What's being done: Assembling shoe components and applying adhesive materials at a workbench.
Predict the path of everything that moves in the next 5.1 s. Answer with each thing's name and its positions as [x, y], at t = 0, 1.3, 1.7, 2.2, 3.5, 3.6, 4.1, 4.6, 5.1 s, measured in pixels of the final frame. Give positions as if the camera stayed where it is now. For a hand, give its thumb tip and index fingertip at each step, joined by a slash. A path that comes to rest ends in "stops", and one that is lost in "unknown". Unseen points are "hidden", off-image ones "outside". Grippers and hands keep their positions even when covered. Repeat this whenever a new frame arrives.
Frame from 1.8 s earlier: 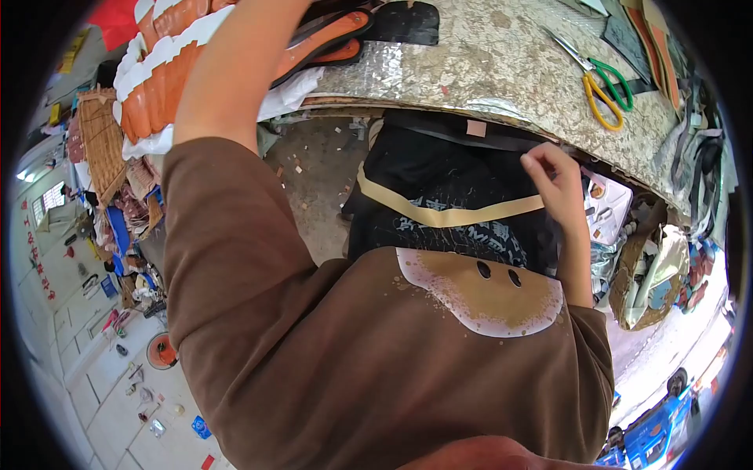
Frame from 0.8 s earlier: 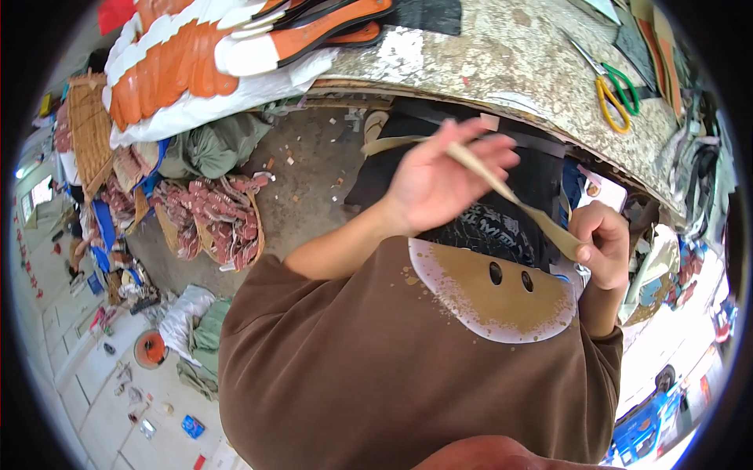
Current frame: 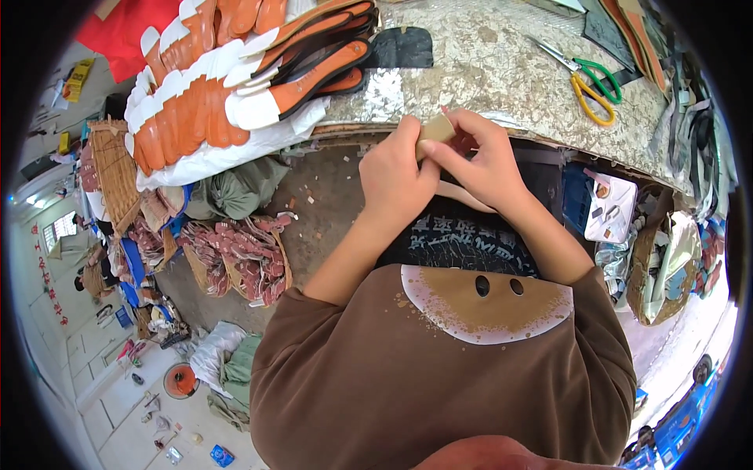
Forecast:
tan binding strip: [447, 176] [502, 178] [493, 189] [509, 174] [509, 152] [510, 149] [547, 157] [583, 147] [542, 132]
orange insole with white toe: hidden outside [466, 64] [476, 58] [473, 64] [472, 64] [488, 67] [517, 72] [535, 134]
left hand: [435, 146]/[417, 143] outside [450, 72]/[459, 37] [445, 41]/[443, 19] [446, 47]/[444, 46] [449, 43]/[448, 42] [457, 56]/[475, 47] [500, 67]/[500, 60] [520, 132]/[496, 116]
right hand: [424, 154]/[439, 142] [520, 104]/[520, 101] [515, 89]/[513, 96] [468, 30]/[462, 21] [482, 56]/[487, 54] [482, 53]/[491, 51] [525, 76]/[525, 64] [542, 78]/[552, 77] [568, 118]/[586, 139]

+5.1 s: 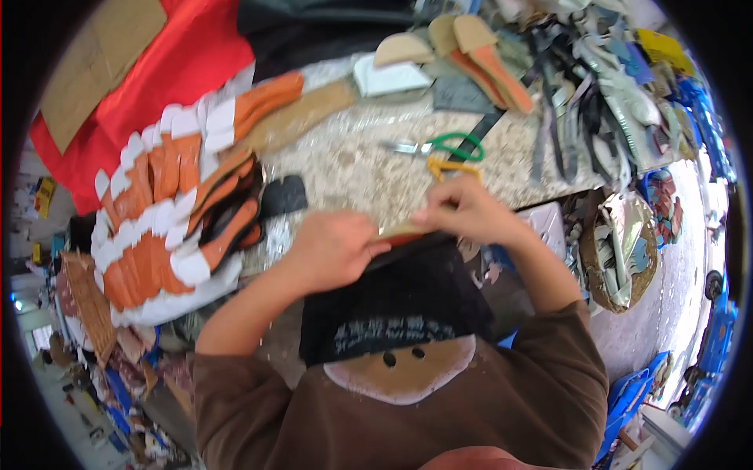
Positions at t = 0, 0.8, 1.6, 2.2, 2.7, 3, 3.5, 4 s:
tan binding strip: [406, 230] [307, 227] [320, 263] [339, 259] [325, 256] [333, 249] [368, 314] [353, 307]
orange insole with white toe: [394, 239] [292, 271] [314, 277] [299, 270] [286, 270] [296, 244] [277, 291] [167, 309]
left hand: [382, 242]/[360, 236] [270, 251]/[285, 241] [299, 241]/[300, 238] [311, 262]/[308, 256] [290, 259]/[269, 244] [327, 288]/[341, 244] [258, 328]/[295, 312] [165, 333]/[195, 321]
right hand: [417, 212]/[446, 218] [328, 244]/[334, 243] [333, 275]/[343, 267] [344, 252]/[346, 250] [340, 261]/[340, 252] [346, 256]/[354, 254] [430, 283]/[454, 277] [503, 246]/[520, 258]

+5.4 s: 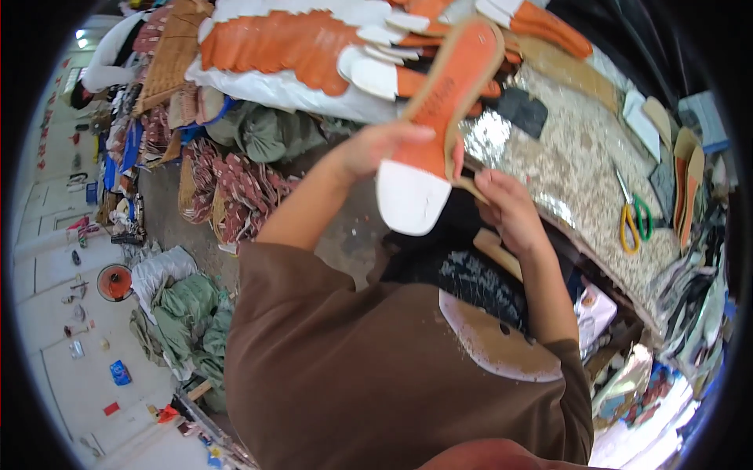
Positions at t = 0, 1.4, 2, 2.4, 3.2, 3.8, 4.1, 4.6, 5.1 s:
tan binding strip: [485, 235] [477, 239] [466, 223] [466, 185] [493, 254] stops
orange insole with white toe: [438, 123] [404, 103] [378, 99] [395, 160] [370, 150] [427, 131] [478, 147] [455, 26] [445, 30]
scissors with green and yellow handles: [629, 211] [630, 209] [513, 251] [479, 226] [531, 241] [621, 199] [621, 199] [625, 190] [636, 205]
left hand: [426, 132]/[461, 146] [407, 128]/[440, 125] [410, 126]/[424, 110] [436, 168]/[455, 146] [434, 179]/[454, 159] [480, 166]/[480, 147] [512, 128]/[513, 126] [494, 31]/[486, 16] [554, 91]/[557, 53]
right hand: [477, 175]/[486, 195] [637, 234]/[645, 205] [497, 265]/[512, 204] [458, 240]/[476, 200] [523, 265]/[522, 227] [531, 218]/[528, 206] [514, 195]/[521, 200] [607, 201]/[623, 181] [557, 37]/[566, 25]

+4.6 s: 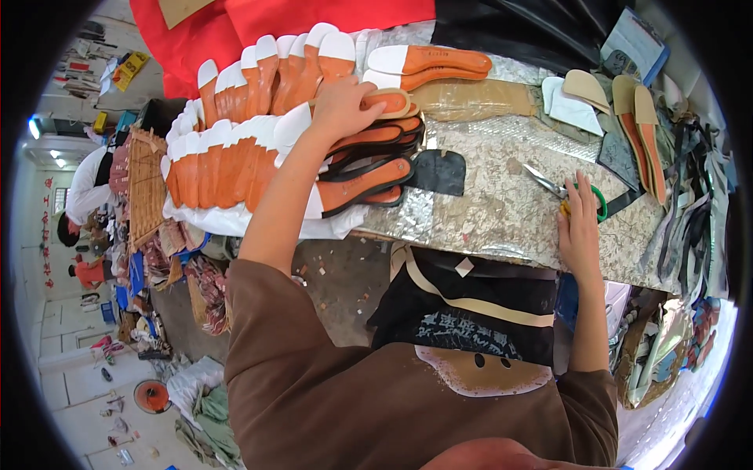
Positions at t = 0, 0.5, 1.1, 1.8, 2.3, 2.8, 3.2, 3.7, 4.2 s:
tan binding strip: [471, 304] [471, 304] [471, 304] [471, 304] [471, 304] [471, 304] [468, 302] [476, 359] [495, 318]
orange insole with white toe: [421, 79] [421, 79] [466, 17] [467, 159] [445, 192] [469, 207] stops
orange insole with white toe: [427, 60] [422, 55] [470, 5] [496, 137] [520, 110] [502, 122] stops
left hand: [386, 103]/[376, 89] [467, 128]/[456, 86] [463, 103]/[444, 70] [448, 152]/[452, 127] [417, 190]/[414, 156] [409, 232]/[375, 210] [422, 269]/[402, 270] [471, 326]/[471, 340] [493, 319]/[486, 320]
right hand: [558, 210]/[566, 182] [454, 65]/[458, 46] [501, 32]/[512, 35] [534, 179]/[528, 161] [551, 146]/[557, 139] [538, 210]/[537, 199] [486, 280]/[485, 272] [441, 274]/[412, 297] [548, 243]/[522, 276]

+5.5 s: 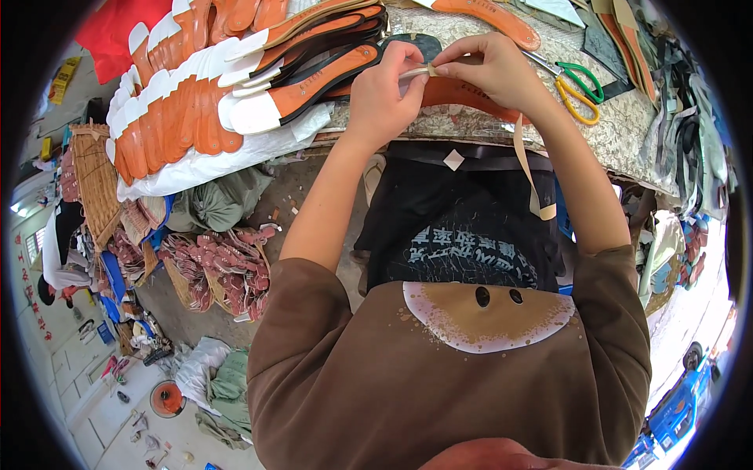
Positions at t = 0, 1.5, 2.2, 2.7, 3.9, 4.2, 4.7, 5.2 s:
tan binding strip: [521, 153] [563, 179] [546, 151] [558, 121] [522, 161] [570, 174] [535, 141] [526, 191]
orange insole with white toe: [453, 94] [484, 103] [509, 151] [474, 154] [408, 148] [411, 182] [435, 107] [456, 130]
left hand: [426, 78]/[417, 59] [476, 91]/[488, 88] [501, 160]/[485, 145] [502, 135]/[487, 128] [514, 164]/[513, 148] [507, 173]/[494, 144] [506, 147]/[499, 95] [465, 180]/[486, 159]
right hand: [442, 71]/[438, 65] [521, 100]/[526, 96] [557, 148]/[573, 167] [580, 132]/[576, 124] [513, 158]/[526, 149] [532, 174]/[525, 151] [508, 142]/[513, 150] [516, 168]/[523, 180]

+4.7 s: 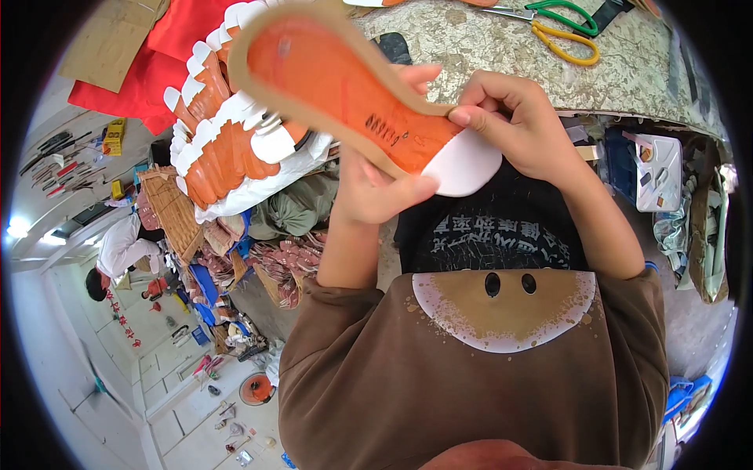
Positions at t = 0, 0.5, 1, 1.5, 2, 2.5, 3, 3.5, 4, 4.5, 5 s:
tan binding strip: [453, 112] [484, 163] [500, 141] [482, 134] [462, 127] [498, 128] [478, 122] [478, 122] [478, 122] [478, 122] [486, 125]
orange insole with white toe: [371, 112] [398, 124] [348, 120] [344, 116] [355, 158] [465, 229] [345, 147] [353, 132] [377, 114] [297, 41] [254, 72]
orange insole with white toe: outside outside outside outside outside outside outside outside outside outside [375, 70]
scissors with green and yellow handles: [547, 23] [547, 23] [552, 33] [590, 65] [475, 192] [483, 173] [586, 63] [588, 31] stops
left hand: [422, 130]/[405, 81] [388, 175]/[436, 142] [355, 160]/[388, 132] [369, 134]/[377, 111] [384, 143]/[374, 120] [438, 179]/[436, 149] [376, 155]/[368, 129] [397, 148]/[393, 123] [329, 71]/[381, 65] [324, 13]/[305, 7] [453, 167]/[454, 164]
right hand: [450, 118]/[471, 123] [492, 139]/[514, 149] [558, 30]/[558, 16] [602, 82]/[600, 61] [463, 226]/[469, 169] [471, 213]/[482, 160] [590, 84]/[583, 45] [469, 131]/[477, 136] [446, 152]/[464, 152] outside [496, 85]/[489, 62]

